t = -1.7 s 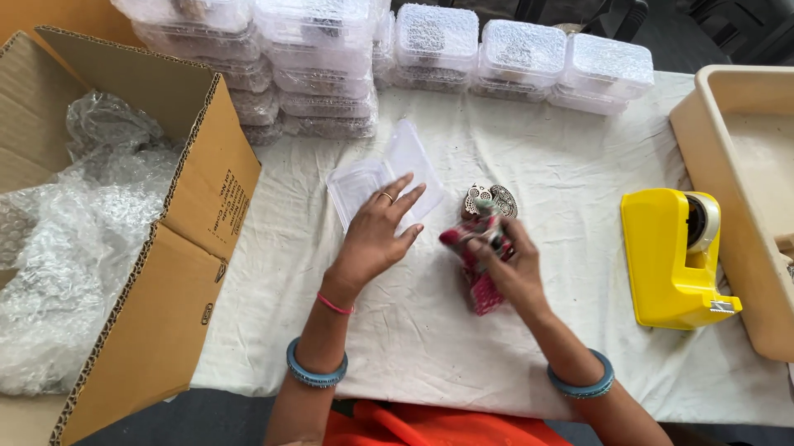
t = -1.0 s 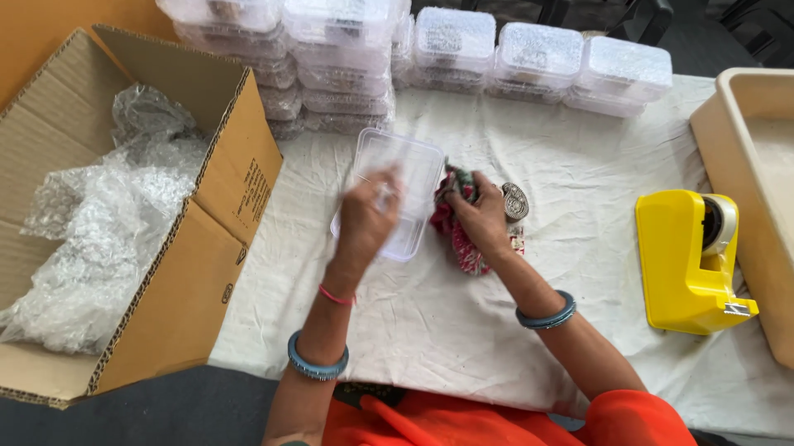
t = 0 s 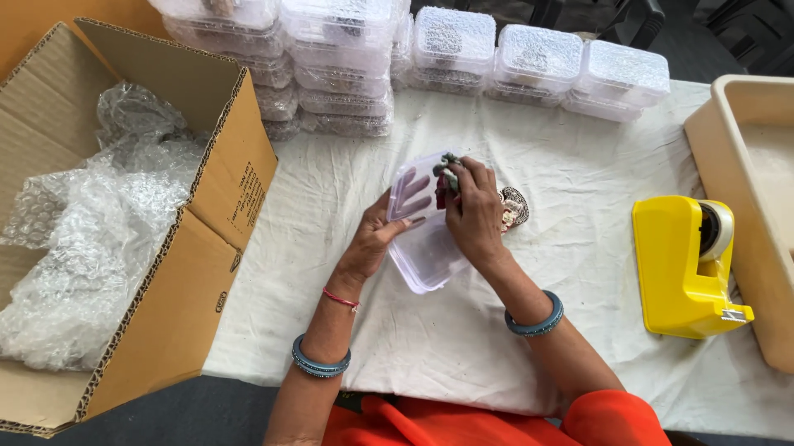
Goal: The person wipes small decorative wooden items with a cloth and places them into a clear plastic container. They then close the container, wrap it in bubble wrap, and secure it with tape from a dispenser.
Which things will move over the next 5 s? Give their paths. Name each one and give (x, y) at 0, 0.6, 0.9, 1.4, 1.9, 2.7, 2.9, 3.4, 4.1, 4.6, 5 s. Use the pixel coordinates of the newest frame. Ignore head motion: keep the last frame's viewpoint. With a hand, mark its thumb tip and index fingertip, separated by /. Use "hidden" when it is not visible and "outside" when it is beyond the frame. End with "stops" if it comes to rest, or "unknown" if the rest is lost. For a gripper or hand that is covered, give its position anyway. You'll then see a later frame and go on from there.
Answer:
clear hinged plastic container: (432, 225) (418, 231) (421, 223) (432, 215) (430, 225) (458, 224) (428, 194) (434, 162) (500, 176) (487, 174) (492, 176)
red and green patterned cloth: (457, 186) (451, 219) (454, 187) (460, 237) (447, 237) (474, 257) (511, 285) (623, 274) stops
carved wooden owl block: (491, 199) (491, 199) (491, 199) (491, 199) (491, 199) (491, 199) (491, 199) (491, 199) (580, 203) (490, 194) (465, 191)
carved wooden paisley block: (514, 206) (514, 206) (514, 206) (514, 206) (514, 206) (514, 206) (514, 206) (514, 206) (595, 211) stops
left hand: (409, 220)/(413, 171) (373, 190)/(396, 163) (377, 191)/(400, 168) (394, 195)/(412, 169) (387, 197)/(399, 167) (420, 209)/(431, 186) (388, 181)/(400, 164) (382, 120)/(402, 127) (476, 115)/(484, 127) (467, 222)/(451, 170) (461, 227)/(452, 175)
right hand: (442, 192)/(446, 163) (426, 233)/(413, 218) (453, 206)/(447, 173) (415, 255)/(410, 238) (449, 250)/(449, 235) (429, 293)/(418, 277) (518, 302)/(500, 289) (513, 230)/(516, 181) (573, 224)/(573, 178) (484, 214)/(485, 168) (465, 209)/(467, 172)

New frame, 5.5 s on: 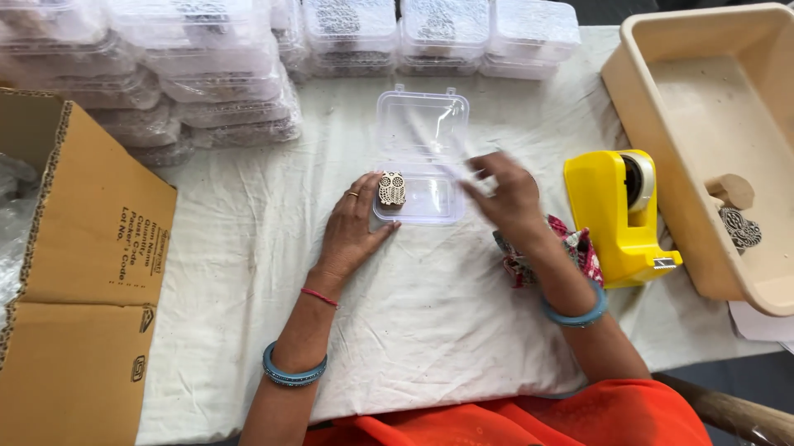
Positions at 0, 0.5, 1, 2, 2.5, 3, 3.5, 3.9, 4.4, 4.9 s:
clear hinged plastic container: (422, 167) (422, 167) (422, 167) (422, 167) (425, 170) (423, 190) stops
carved wooden owl block: (392, 190) (392, 190) (392, 190) (406, 182) stops
carved wooden paisley block: (518, 184) (519, 175) (434, 188) (433, 184) (437, 189) stops
left hand: (398, 226)/(379, 172) (396, 224)/(377, 170) (407, 230)/(381, 172) (407, 200)/(395, 161) (413, 225)/(375, 147) (408, 239)/(386, 157) (409, 237)/(395, 168) (410, 234)/(396, 168) (408, 233)/(393, 176) (405, 226)/(389, 176)
right hand: (459, 188)/(469, 166) (500, 197)/(512, 156) (427, 211)/(440, 171) (437, 204)/(446, 181) (483, 158)/(479, 134) (453, 188)/(454, 170) (440, 201)/(447, 174) (441, 230)/(442, 165) (442, 234)/(441, 167) (439, 227)/(441, 166)

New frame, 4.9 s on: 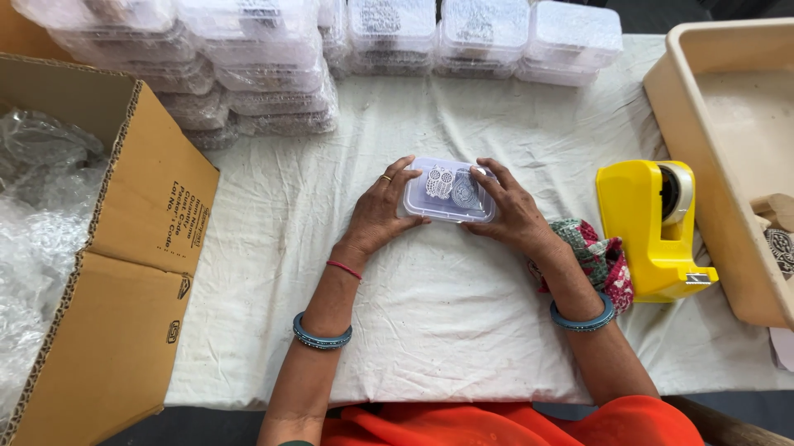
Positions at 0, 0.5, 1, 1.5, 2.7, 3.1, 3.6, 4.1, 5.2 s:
clear hinged plastic container: (448, 191) (447, 194) (439, 196) (439, 197) (459, 192) (467, 209) (449, 183) (432, 178) (440, 195)
red and green patterned cloth: (592, 260) (559, 256) (462, 195) (482, 197) (503, 215) (515, 216) (507, 210) (493, 238) (502, 231)
carved wooden owl block: (439, 185) (439, 185) (439, 185) (439, 185) (458, 187) (460, 205) (447, 199) (420, 186) (422, 176)
carved wooden paisley block: (465, 191) (465, 191) hidden hidden (486, 187) (502, 214) (464, 161) (444, 155) (467, 207)
left hand: (430, 224)/(418, 173) (428, 235)/(413, 148) (431, 235)/(401, 145) (428, 239)/(392, 143) (459, 231)/(422, 151) (449, 246)/(430, 158) (428, 191)/(415, 182) (409, 186)/(408, 178) (422, 200)/(411, 172)
right hand: (464, 227)/(470, 167) (536, 279)/(530, 236) (447, 192)/(440, 167) (459, 178)/(458, 167) (513, 179)/(503, 170) (522, 179)/(511, 176) (530, 180)/(530, 163) (460, 216)/(463, 190) (499, 197)/(492, 190)

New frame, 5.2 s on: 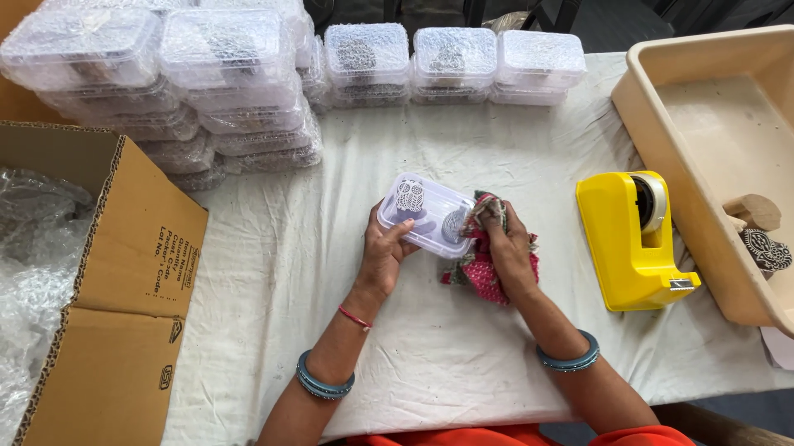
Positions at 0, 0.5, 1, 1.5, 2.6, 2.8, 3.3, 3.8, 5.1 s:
clear hinged plastic container: (428, 216) (455, 264) (452, 276) (449, 275) (412, 196) (426, 196) (424, 193) (428, 197) (446, 204)
red and green patterned cloth: (490, 248) (491, 251) (509, 230) (511, 253) (497, 260) (500, 254) (486, 265) (558, 247) (569, 237)
carved wooden owl block: (409, 197) (451, 237) (457, 246) (460, 249) (385, 183) (396, 190) (394, 194) (399, 193) (422, 202)
carved wooden paisley block: (455, 225) (465, 289) (453, 299) (448, 303) (435, 196) (447, 188) (438, 179) (447, 187) (469, 196)
left hand: (410, 222)/(398, 195) (425, 246)/(426, 208) (429, 256)/(424, 205) (433, 256)/(420, 203) (394, 209)/(370, 186) (400, 214)/(381, 205) (410, 220)/(389, 213) (405, 217)/(387, 210) (332, 262)/(314, 216)
right hand: (485, 213)/(479, 207) (474, 215)/(458, 213) (507, 189)/(505, 191) (466, 220)/(463, 231) (442, 236)/(462, 234) (459, 220)/(472, 218) (424, 256)/(437, 241) (532, 235)/(538, 208) (470, 213)/(492, 179)

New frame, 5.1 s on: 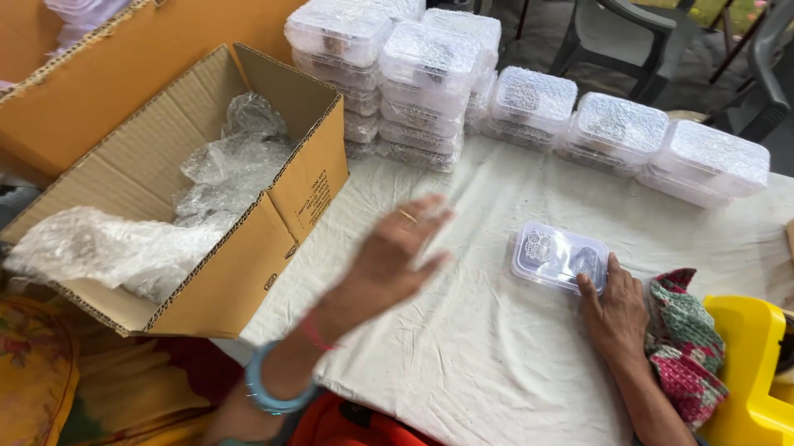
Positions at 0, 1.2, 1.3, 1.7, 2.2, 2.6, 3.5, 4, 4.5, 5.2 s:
bubble wrap sheet: (252, 120) (228, 96) (226, 63) (439, 167) (530, 283) (533, 320) (544, 326) (516, 317) (529, 298) (541, 328)
left hand: (447, 256)/(450, 212) (232, 77)/(213, 52) (228, 53)/(206, 26) (441, 132)/(450, 82) (530, 262)/(521, 236) (543, 289)/(562, 258) (459, 225)/(465, 224) (441, 230)/(447, 227) (474, 274)/(463, 208) (527, 271)/(546, 237)
right hand: (579, 279)/(616, 257) (586, 279)/(610, 263) (587, 280)/(610, 263) (591, 282)/(621, 260) (533, 326)/(574, 293) (558, 296)/(569, 280) (610, 281)/(599, 276) (586, 303)/(583, 268) (584, 298)/(606, 252) (578, 317)/(583, 259)

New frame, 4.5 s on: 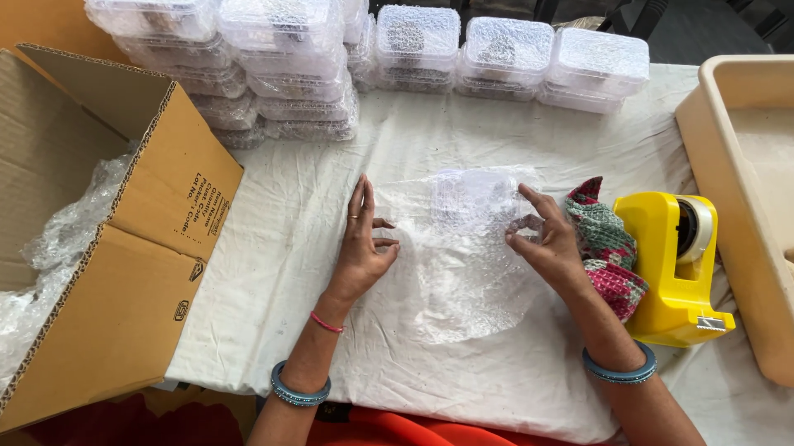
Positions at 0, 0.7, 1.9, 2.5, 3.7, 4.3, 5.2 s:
bubble wrap sheet: (459, 251) (477, 277) (484, 222) (474, 221) (485, 220) (479, 224) (468, 216)
left hand: (399, 244)/(369, 179) (449, 226)/(458, 188) (417, 181)/(411, 181) (419, 181)/(417, 187) (464, 175)/(472, 156) (490, 202)/(490, 172) (466, 232)/(448, 149)
right hand: (508, 237)/(519, 187) (505, 258)/(497, 201) (557, 175)/(582, 157) (479, 200)/(493, 186) (476, 219)/(503, 168) (479, 237)/(505, 164) (491, 229)/(521, 166)

